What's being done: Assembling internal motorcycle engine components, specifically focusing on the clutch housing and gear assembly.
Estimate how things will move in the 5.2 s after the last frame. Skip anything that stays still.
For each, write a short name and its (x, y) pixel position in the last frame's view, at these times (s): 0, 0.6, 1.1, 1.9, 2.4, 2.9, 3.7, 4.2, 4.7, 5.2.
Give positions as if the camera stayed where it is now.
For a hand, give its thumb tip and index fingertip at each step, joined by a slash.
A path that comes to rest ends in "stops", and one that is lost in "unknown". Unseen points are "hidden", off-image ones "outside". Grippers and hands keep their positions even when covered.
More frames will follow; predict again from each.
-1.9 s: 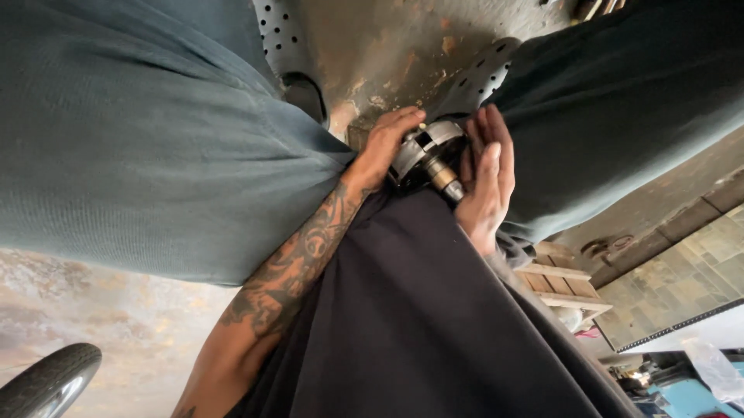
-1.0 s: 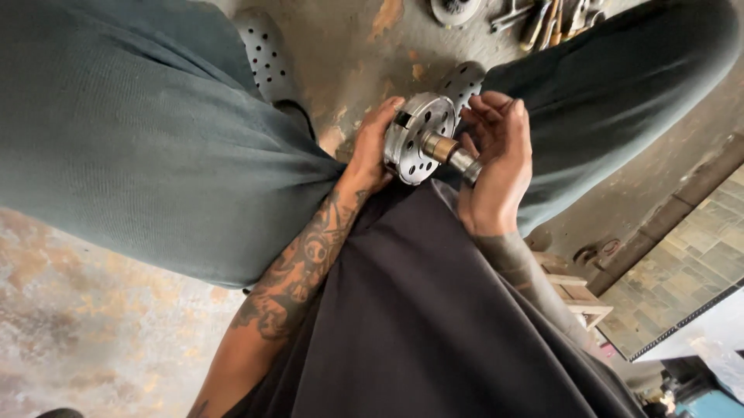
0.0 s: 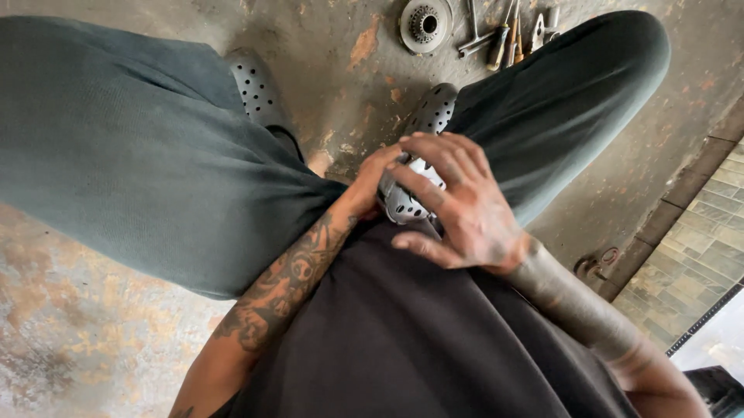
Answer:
round metal clutch assembly with central compressor shaft: (410, 189) (407, 176) (405, 166) (415, 153) (412, 149) (393, 137) (482, 4) outside outside outside
left hand: (395, 152)/(409, 148) (409, 146)/(419, 146) (411, 145)/(416, 157) (405, 125)/(409, 129) (396, 113)/(400, 117) (375, 96)/(378, 94) outside outside outside outside
right hand: (392, 239)/(389, 165) (386, 207)/(382, 146) (381, 192)/(380, 140) (466, 134)/(444, 110) (486, 120)/(469, 113) (489, 90)/(445, 76) (466, 136)/outside (527, 30)/outside outside outside

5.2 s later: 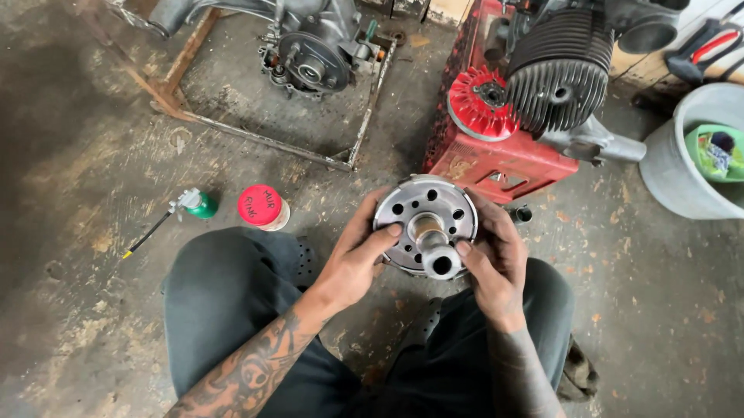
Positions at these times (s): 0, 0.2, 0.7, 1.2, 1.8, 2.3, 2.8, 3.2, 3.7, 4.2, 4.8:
round metal clutch assembly with central compressor shaft: (425, 225) (417, 225) (409, 225) (408, 221) (389, 195) (369, 212) (337, 244) (368, 258) (358, 250) (352, 248) (365, 262)
left hand: (397, 230)/(403, 190) (387, 226)/(396, 191) (390, 245)/(389, 194) (397, 237)/(398, 198) (396, 227)/(384, 205) (363, 226)/(362, 215) (331, 242)/(322, 240) (367, 263)/(361, 240) (366, 259)/(360, 226) (358, 258)/(350, 227) (355, 261)/(352, 231)
right hand: (459, 245)/(472, 196) (465, 254)/(474, 195) (448, 244)/(459, 195) (447, 232)/(452, 194) (408, 227)/(406, 210) (376, 262)/(390, 226) (447, 241)/(448, 225) (393, 286)/(396, 252) (394, 259)/(393, 288) (380, 287)/(388, 266) (433, 256)/(425, 244)

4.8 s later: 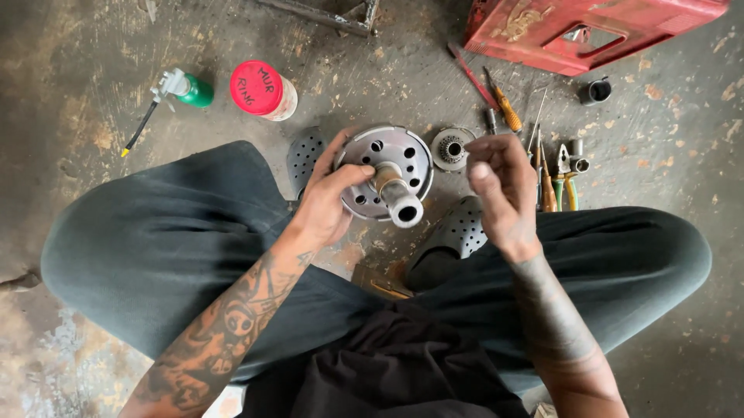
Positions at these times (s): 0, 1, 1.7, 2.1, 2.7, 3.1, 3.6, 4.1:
round metal clutch assembly with central compressor shaft: (384, 173) (393, 195) (388, 164) (351, 140) (336, 155) stops
large flathead screwdriver with brown wooden handle: (546, 183) (546, 183) (546, 183) (546, 183) (546, 183) (546, 183) (587, 132) (592, 156)
left hand: (369, 173)/(368, 130) (394, 203)/(394, 169) (374, 160)/(373, 126) (330, 141)/(342, 126) (311, 158)/(321, 147) (313, 165)/(321, 145) (316, 171)/(325, 150) (313, 169)/(319, 146)
right hand: (477, 169)/(468, 149) (422, 183)/(418, 162) (444, 156)/(434, 131) (584, 88)/(572, 82) (519, 167)/(525, 162) (524, 177)/(522, 174) (552, 173)/(574, 188) (558, 185)/(569, 189)

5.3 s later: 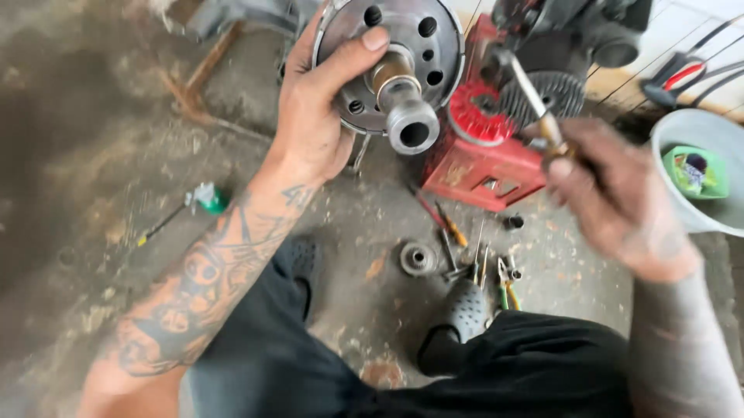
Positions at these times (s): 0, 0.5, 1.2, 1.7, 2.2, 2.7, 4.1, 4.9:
round metal clutch assembly with central compressor shaft: (389, 64) (402, 37) (414, 35) (413, 38) (383, 28) (386, 28) outside (377, 2)
large flathead screwdriver with brown wooden handle: (556, 142) (509, 103) (509, 97) (521, 96) (479, 116) (473, 125) (433, 139) (430, 137)
left hand: (373, 47)/(377, 8) (386, 29)/outside (401, 27)/outside (397, 30)/outside (368, 13)/outside (378, 20)/outside outside (375, 14)/outside
right hand: (554, 168)/(539, 133) (506, 152)/(494, 113) (510, 122)/(503, 94) (521, 134)/(496, 105) (482, 159)/(456, 137) (465, 141)/(442, 131) (439, 152)/(411, 140) (436, 132)/(410, 121)

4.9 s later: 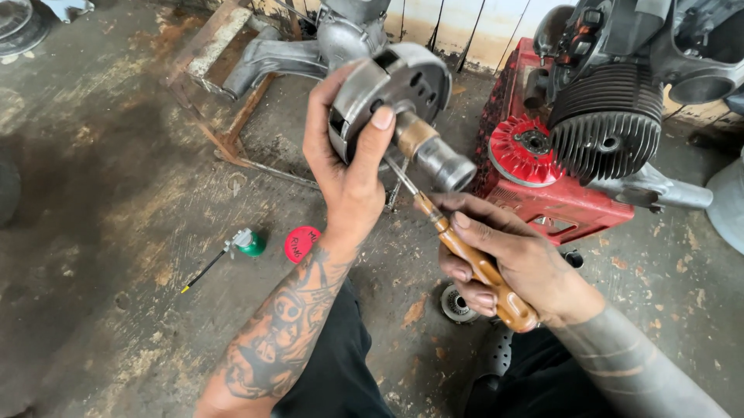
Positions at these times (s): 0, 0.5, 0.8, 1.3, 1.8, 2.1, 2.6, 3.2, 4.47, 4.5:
round metal clutch assembly with central compressor shaft: (389, 107) (387, 91) (380, 104) (394, 127) (426, 160) (434, 160) (431, 157) (411, 149) (426, 173) (426, 173)
large flathead screwdriver with brown wooden handle: (456, 240) (447, 234) (519, 238) (587, 203) (559, 212) (517, 228) (510, 234) (476, 238) (500, 186) (497, 187)
left hand: (387, 121)/(362, 70) (393, 107)/(356, 59) (358, 106)/(347, 65) (333, 108)/(373, 90) (393, 137)/(417, 112) (415, 143)/(424, 119) (435, 154)/(422, 125) (424, 143)/(396, 117) (369, 132)/(408, 134) (370, 133)/(410, 138)
right hand: (463, 220)/(433, 204) (443, 215)/(423, 172) (514, 236)/(473, 215) (606, 206)/(563, 160) (574, 235)/(543, 180) (532, 235)/(498, 221) (530, 208)/(495, 219) (494, 213)/(458, 197) (491, 196)/(485, 173) (490, 195)/(480, 175)

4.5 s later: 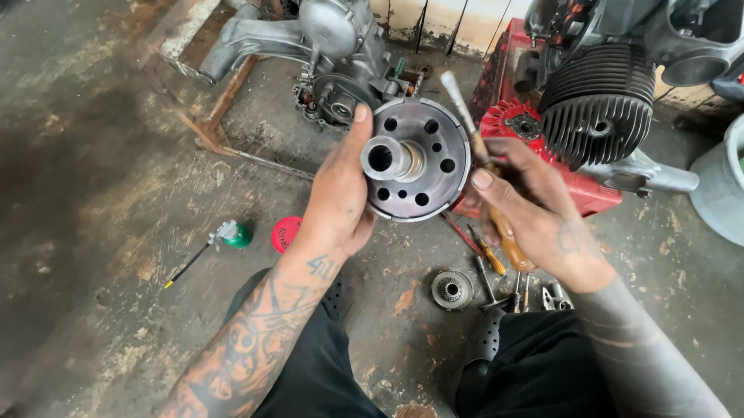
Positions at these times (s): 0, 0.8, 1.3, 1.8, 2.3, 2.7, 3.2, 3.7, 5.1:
round metal clutch assembly with central compressor shaft: (415, 158) (450, 179) (457, 180) (360, 123) (384, 180) (402, 191) (496, 177) (458, 171) (430, 181)
large flathead screwdriver with brown wooden handle: (487, 170) (528, 160) (537, 154) (443, 198) (435, 243) (443, 257) stops
left hand: (357, 117)/(399, 122) (438, 165)/(433, 141) (450, 183)/(445, 150) (358, 120)/(349, 104) (352, 196)/(398, 168) (397, 203)/(401, 142) (477, 206)/(504, 178) (437, 133)/(457, 139) (437, 163)/(446, 111)
right hand: (479, 179)/(469, 159) (498, 187)/(490, 166) (509, 195)/(497, 152) (437, 201)/(450, 203) (428, 251)/(424, 249) (433, 218)/(419, 203) (481, 240)/(471, 199) (485, 200)/(493, 175) (446, 227)/(476, 212)

